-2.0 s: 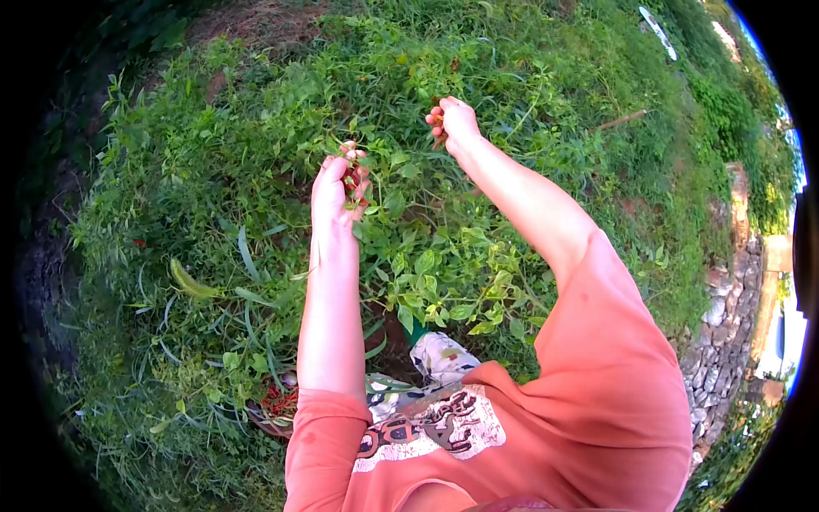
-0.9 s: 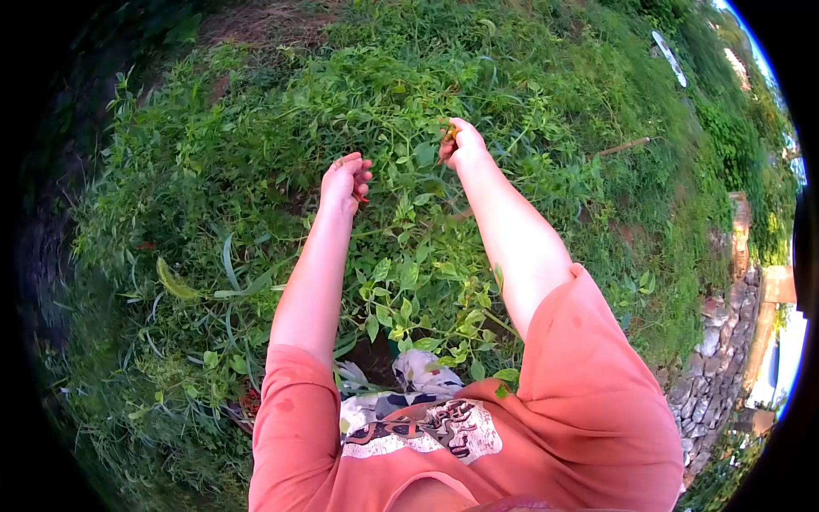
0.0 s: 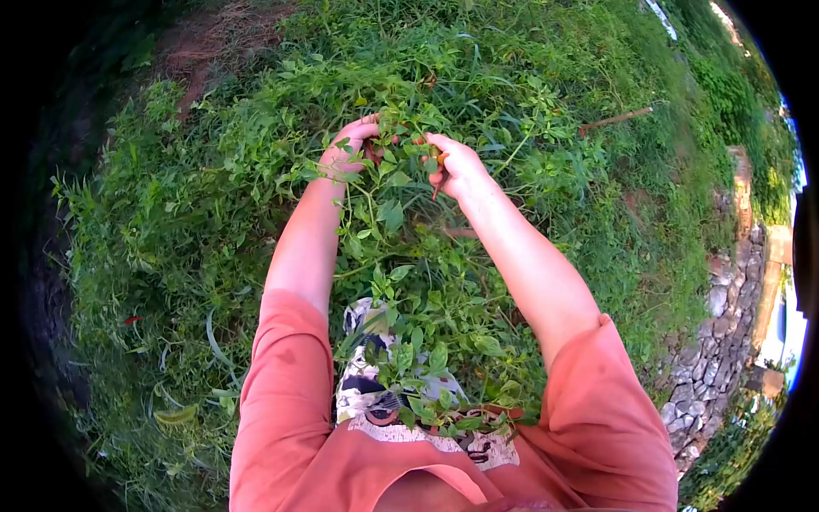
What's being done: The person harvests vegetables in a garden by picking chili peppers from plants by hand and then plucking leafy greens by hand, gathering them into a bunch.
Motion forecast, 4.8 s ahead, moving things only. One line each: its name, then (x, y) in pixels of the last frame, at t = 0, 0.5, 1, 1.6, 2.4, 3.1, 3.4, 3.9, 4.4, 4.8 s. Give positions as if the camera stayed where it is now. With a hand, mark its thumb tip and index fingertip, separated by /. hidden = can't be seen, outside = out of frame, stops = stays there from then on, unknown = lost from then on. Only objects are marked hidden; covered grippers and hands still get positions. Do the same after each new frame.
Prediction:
bunch of red and green chili peppers: (374, 148) hidden hidden hidden hidden (303, 268) (269, 339) (293, 391) (291, 414) (297, 433)
bunch of orange and green chili peppers: (436, 166) (444, 166) (481, 138) (439, 122) (397, 109) (401, 106) (385, 107) (342, 111) (280, 436) (298, 438)
left hand: (383, 125)/(392, 118) (388, 125)/(389, 127) (379, 129)/(376, 122) (380, 144)/(375, 135) (358, 152)/(355, 141) (306, 268)/(305, 261) (266, 338)/(271, 328) (271, 383)/(279, 364) (276, 409)/(271, 390) (287, 432)/(286, 420)
right hand: (427, 135)/(422, 142) (427, 141)/(425, 145) (455, 115)/(450, 124) (388, 96)/(370, 88) (397, 106)/(393, 114) (392, 100)/(400, 106) (387, 101)/(392, 100) (306, 95)/(303, 85) (274, 437)/(271, 431) (281, 432)/(283, 432)

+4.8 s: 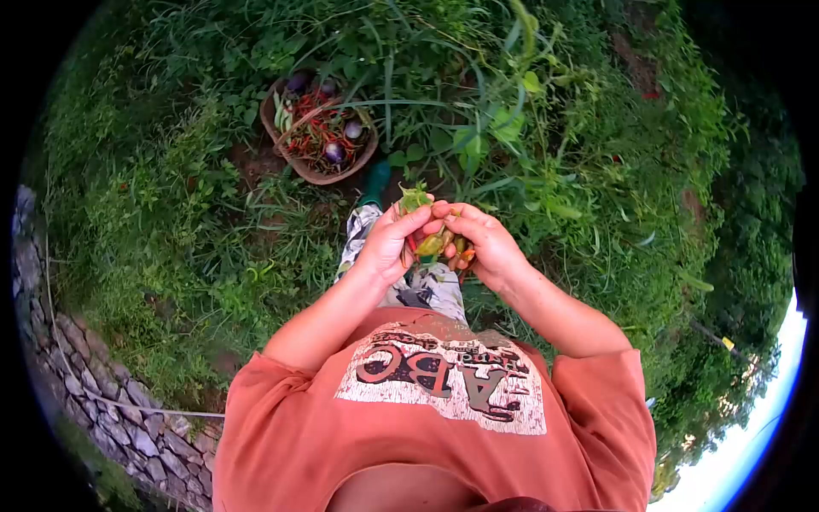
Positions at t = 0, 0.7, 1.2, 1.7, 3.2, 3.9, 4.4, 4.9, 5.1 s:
bunch of green chili peppers: hidden hidden hidden hidden hidden hidden (693, 287) (689, 322) (686, 333)
left hand: (422, 208)/(427, 198) (293, 155)/(304, 166) (486, 226)/(482, 230) (550, 275)/(542, 276) (673, 336)/(675, 332) (655, 340)/(654, 334) (692, 291)/(692, 284) (654, 353)/(650, 350) (648, 368)/(645, 365)
right hand: (451, 217)/(439, 213) (380, 149)/(376, 150) (648, 300)/(642, 293) (637, 267)/(635, 263) (633, 337)/(634, 325) (657, 329)/(662, 319) (651, 343)/(652, 331) (632, 364)/(636, 353) (632, 376)/(635, 362)

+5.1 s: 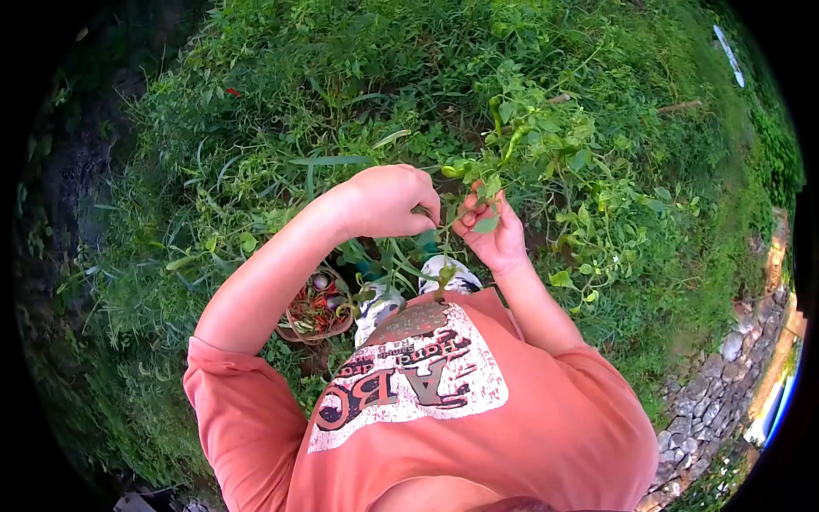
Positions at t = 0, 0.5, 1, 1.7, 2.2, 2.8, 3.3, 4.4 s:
bunch of green chili peppers: (335, 192) (404, 164) (355, 175) (356, 246) (363, 261) (325, 307) (323, 288) (359, 309)
left hand: (424, 223)/(431, 217) (447, 234)/(449, 227) (437, 240)/(434, 234) (359, 229)/(359, 233) (380, 240)/(377, 240) (303, 273)/(310, 269) (322, 269)/(325, 263) (359, 272)/(371, 279)
right hand: (502, 192)/(477, 186) (467, 232)/(447, 209) (448, 212)/(448, 208) (392, 193)/(389, 176) (384, 207)/(379, 193) (394, 194)/(386, 173) (410, 199)/(402, 195) (417, 209)/(409, 204)

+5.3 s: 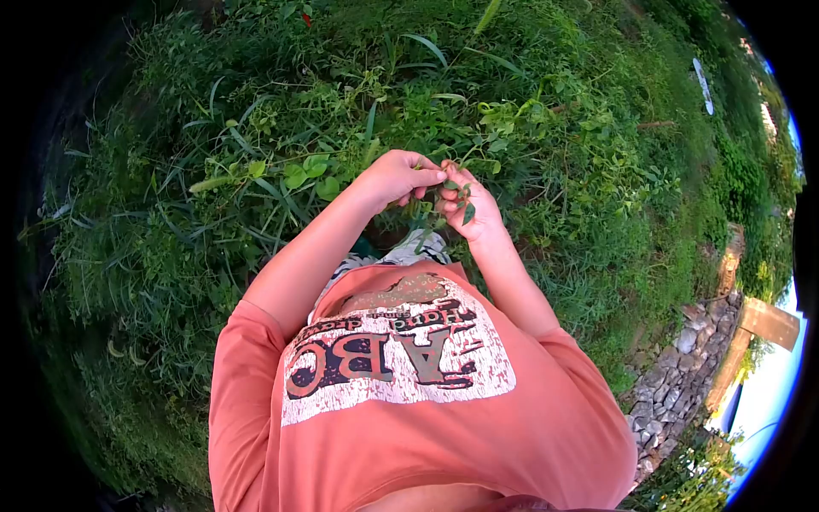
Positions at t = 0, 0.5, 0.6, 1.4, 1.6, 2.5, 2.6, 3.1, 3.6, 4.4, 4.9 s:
bunch of green chili peppers: (408, 234) (413, 224) (387, 227) hidden hidden hidden hidden hidden hidden hidden hidden
small red chili pepper: hidden hidden hidden hidden hidden hidden (422, 97) (459, 97) (507, 100) (505, 130) hidden
left hand: (447, 174)/(439, 180) (439, 187)/(440, 199) (395, 183)/(403, 193) (292, 304)/(297, 300) (286, 307)/(289, 306) (404, 262)/(406, 263) (409, 261)/(410, 260) (436, 248)/(437, 244) (460, 157)/(454, 155) (465, 127)/(470, 130) (458, 186)/(441, 187)
right hand: (452, 167)/(447, 165) (479, 156)/(474, 153) (489, 143)/(480, 141) (402, 218)/(397, 212) (443, 161)/(438, 157) (433, 102)/(432, 100) (423, 104)/(422, 104) (444, 74)/(430, 70) (505, 102)/(500, 99) (503, 126)/(499, 127) (461, 201)/(463, 204)

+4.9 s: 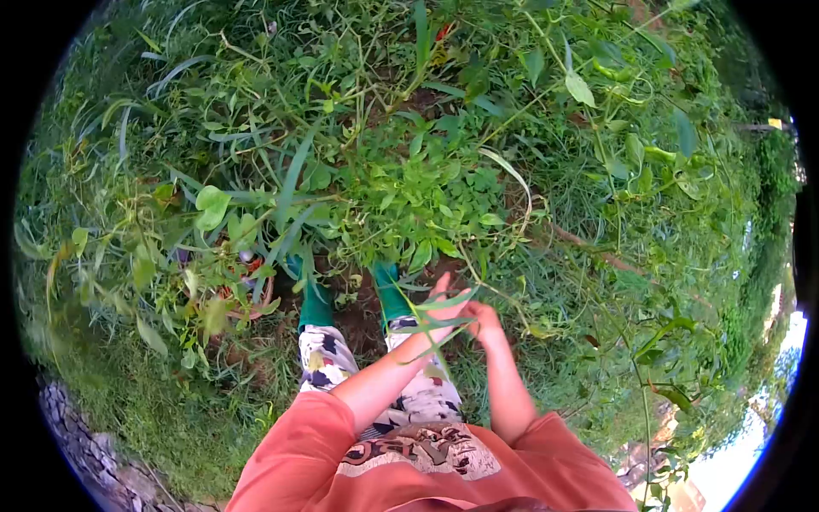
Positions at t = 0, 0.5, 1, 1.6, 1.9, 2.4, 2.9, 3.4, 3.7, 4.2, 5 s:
bunch of red chili peppers: (444, 32) (444, 32) (444, 32) (444, 32) outside (486, 54) hidden hidden hidden hidden outside
left hand: (464, 292)/(441, 274) (367, 339)/(371, 334) (317, 361)/(325, 357) (303, 361)/(314, 362) (310, 369)/(320, 369) (372, 372)/(384, 357) (524, 122)/(518, 120) (502, 60)/(512, 68) (499, 86)/(492, 97) (263, 459)/(309, 451) (118, 364)/(127, 360)
right hand: (457, 311)/(457, 315) (372, 430)/(355, 413) (485, 57)/(481, 50) (466, 24)/(462, 17) (434, 4)/outside (489, 43)/(485, 38) (532, 129)/(529, 127) (523, 102)/(526, 92) (507, 146)/(508, 147) outside outside

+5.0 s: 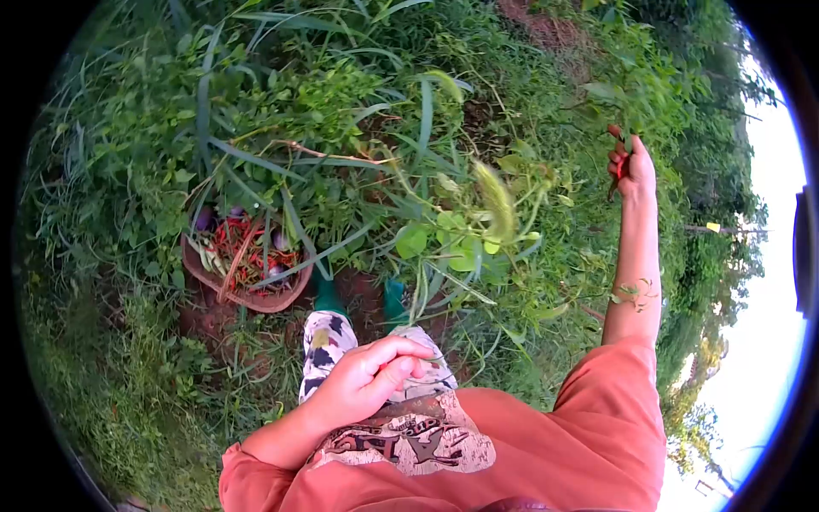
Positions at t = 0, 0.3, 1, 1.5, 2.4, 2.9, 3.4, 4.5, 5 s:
bunch of red chili peppers: (621, 165) (625, 188) (257, 336) hidden hidden hidden hidden hidden hidden
left hand: (411, 362)/(426, 353) (334, 344)/(350, 335) (249, 310)/(263, 301) (241, 299)/(246, 297) (192, 365)/(190, 360) (224, 390)/(222, 383) (253, 428)/(248, 422) (270, 404)/(268, 396) (280, 401)/(280, 393)
right hand: (627, 132)/(611, 126) (635, 150)/(628, 144) (255, 315)/(263, 300) (265, 296)/(269, 282) (230, 288)/(224, 282) (148, 377)/(146, 363) (138, 396)/(141, 393) (179, 346)/(176, 338) (227, 307)/(233, 290)

